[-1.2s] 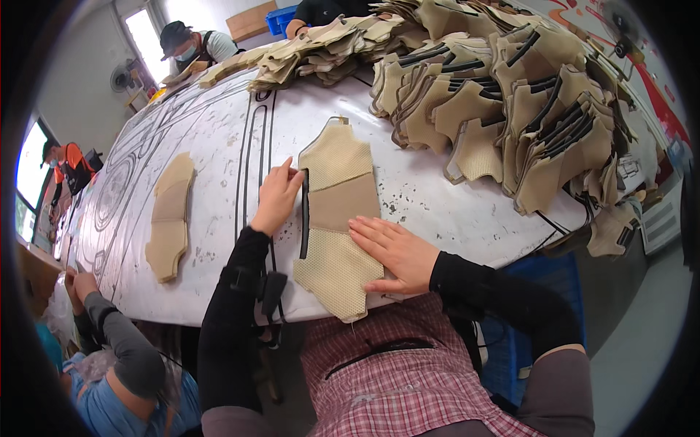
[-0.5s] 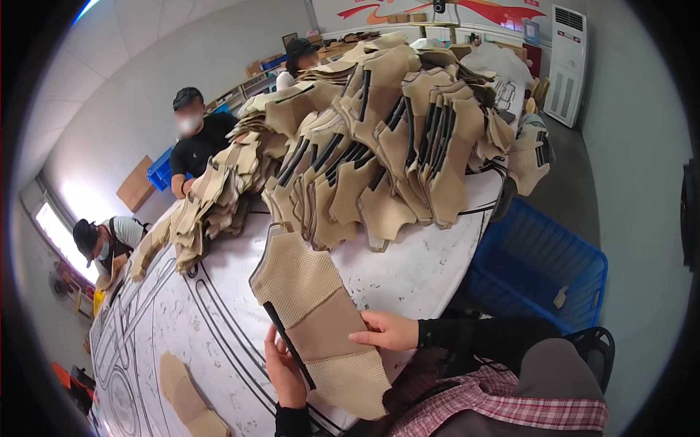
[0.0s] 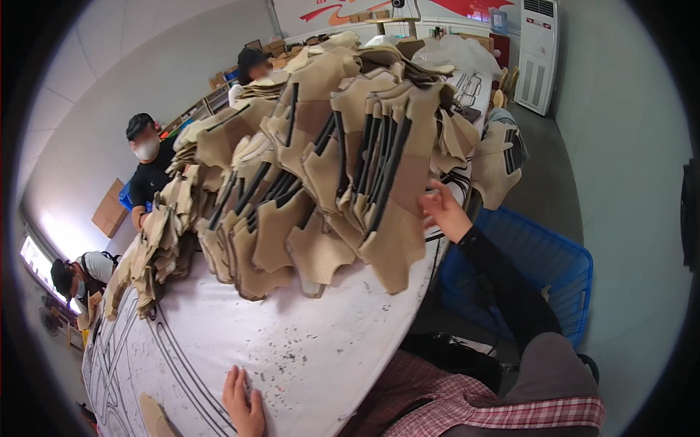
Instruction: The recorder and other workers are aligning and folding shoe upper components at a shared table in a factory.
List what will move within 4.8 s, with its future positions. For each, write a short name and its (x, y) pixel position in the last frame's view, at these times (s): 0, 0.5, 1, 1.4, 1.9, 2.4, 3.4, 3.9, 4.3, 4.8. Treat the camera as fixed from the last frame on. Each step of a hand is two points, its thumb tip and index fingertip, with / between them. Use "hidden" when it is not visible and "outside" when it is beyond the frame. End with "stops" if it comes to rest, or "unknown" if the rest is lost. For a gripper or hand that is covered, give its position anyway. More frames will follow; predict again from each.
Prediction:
beige mesh shoe upper with brown center panel: (157, 421) (157, 421) (157, 421) (157, 421) outside outside (221, 382) (252, 379) (258, 392) (238, 376)
left hand: (254, 392)/(242, 372) (262, 389)/(246, 367) (268, 382)/(249, 362) (187, 390)/(165, 381) (171, 422)/(164, 425) (161, 425)/(148, 417) (245, 386)/(243, 372) (234, 374)/(222, 362) (269, 372)/(254, 343) (216, 373)/(203, 350)
right hand: (420, 196)/(422, 189) (367, 287)/(351, 256) (291, 369)/(271, 363) (264, 337)/(265, 343) (267, 339)/(268, 344) (269, 347)/(267, 349) (259, 295)/(256, 310) (255, 289)/(253, 311) (274, 357)/(255, 343) (268, 332)/(266, 326)

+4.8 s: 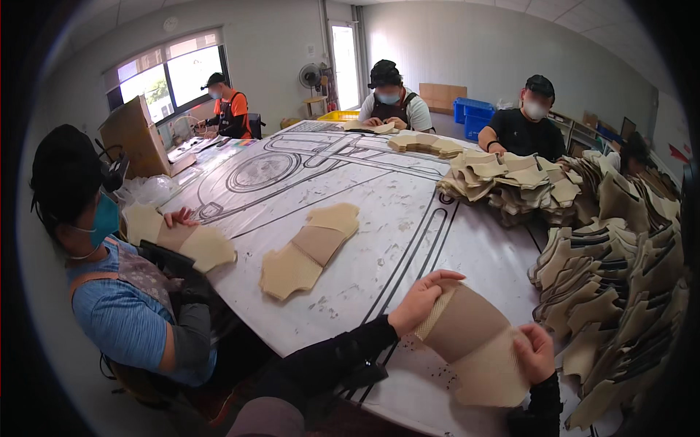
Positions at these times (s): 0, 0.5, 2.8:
beige mesh shoe upper with brown center panel: (465, 328) (484, 337) (472, 373)
left hand: (443, 296)/(461, 276) (464, 337)/(470, 314) (464, 361)/(479, 337)
right hand: (513, 341)/(512, 334) (522, 339)/(531, 317) (481, 360)/(486, 338)

